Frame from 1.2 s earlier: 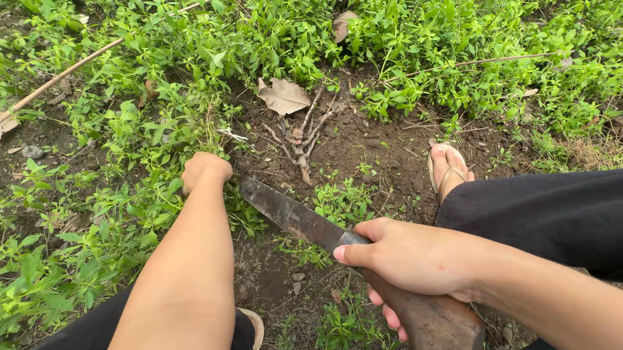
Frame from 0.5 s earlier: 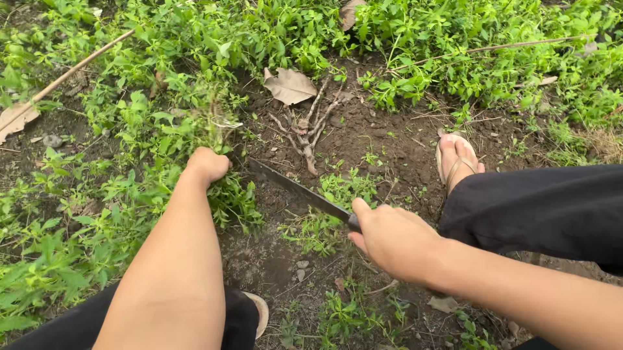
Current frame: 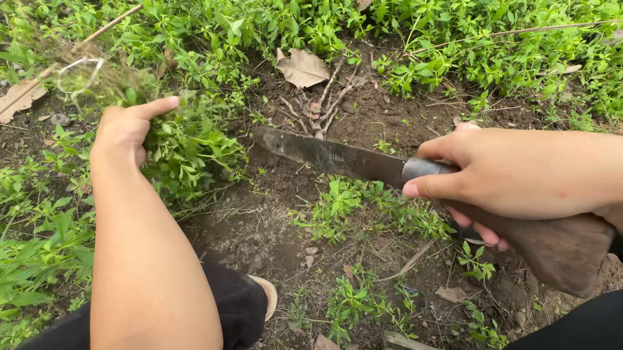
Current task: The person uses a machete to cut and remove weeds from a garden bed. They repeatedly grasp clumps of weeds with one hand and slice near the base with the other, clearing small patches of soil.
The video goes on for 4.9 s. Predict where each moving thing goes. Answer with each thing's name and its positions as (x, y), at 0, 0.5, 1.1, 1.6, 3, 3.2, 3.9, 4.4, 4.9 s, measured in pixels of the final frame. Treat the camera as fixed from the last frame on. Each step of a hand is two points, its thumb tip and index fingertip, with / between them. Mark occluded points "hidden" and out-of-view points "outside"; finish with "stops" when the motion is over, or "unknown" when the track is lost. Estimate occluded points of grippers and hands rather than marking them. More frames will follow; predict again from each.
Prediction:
machete with wooden handle: (414, 173) (366, 177) (324, 189) (351, 190) (347, 164) (388, 152) (294, 212) (327, 224) (325, 224)
bunch of green weeds: (151, 119) (234, 130) (244, 132) (227, 120) (224, 81) (193, 87) (206, 132) (200, 144) (195, 146)
large dry brown leaf: (303, 68) (303, 68) (303, 68) (272, 61) (259, 72) (254, 67) stops
left hand: (178, 106)/(163, 109) (235, 125)/(232, 123) (243, 133)/(235, 126) (226, 112)/(213, 113) (215, 99)/(206, 90) (193, 96)/(172, 90) (210, 137)/(198, 134) (206, 144)/(195, 144) (196, 141)/(187, 147)
right hand: (398, 190)/(428, 197) (354, 173)/(368, 197) (318, 189)/(334, 212) (350, 206)/(364, 193) (342, 178)/(364, 168) (366, 164)/(390, 174) (293, 214)/(308, 237) (319, 229)/(342, 240) (321, 233)/(336, 227)

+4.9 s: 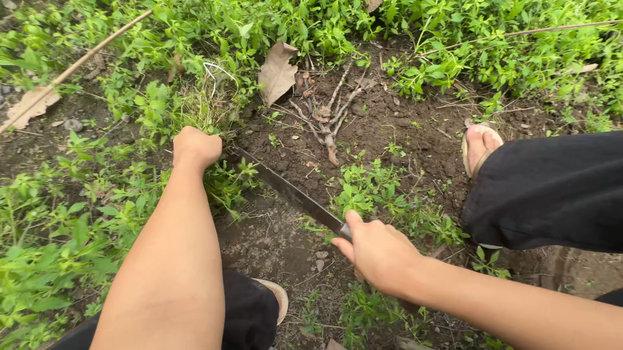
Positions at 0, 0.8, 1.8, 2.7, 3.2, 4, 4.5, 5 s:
machete with wooden handle: (339, 227) (322, 177) (283, 177) (308, 182) (313, 162) (308, 192) (294, 162) (294, 187)
bunch of green weeds: (212, 144) (212, 121) (215, 115) (198, 117) (195, 119) (193, 135) (193, 138) (187, 144)
left hand: (214, 139)/(205, 145) (202, 125)/(197, 119) (204, 118)/(204, 118) (188, 123)/(178, 118) (195, 126)/(179, 120) (192, 128)/(186, 134) (190, 133)/(188, 139) (182, 139)/(181, 145)
right hand: (335, 236)/(350, 231) (317, 180)/(333, 196) (277, 175)/(299, 199) (293, 187)/(313, 203) (298, 168)/(319, 183) (318, 212)/(328, 200) (278, 179)/(301, 190) (300, 205)/(311, 192)

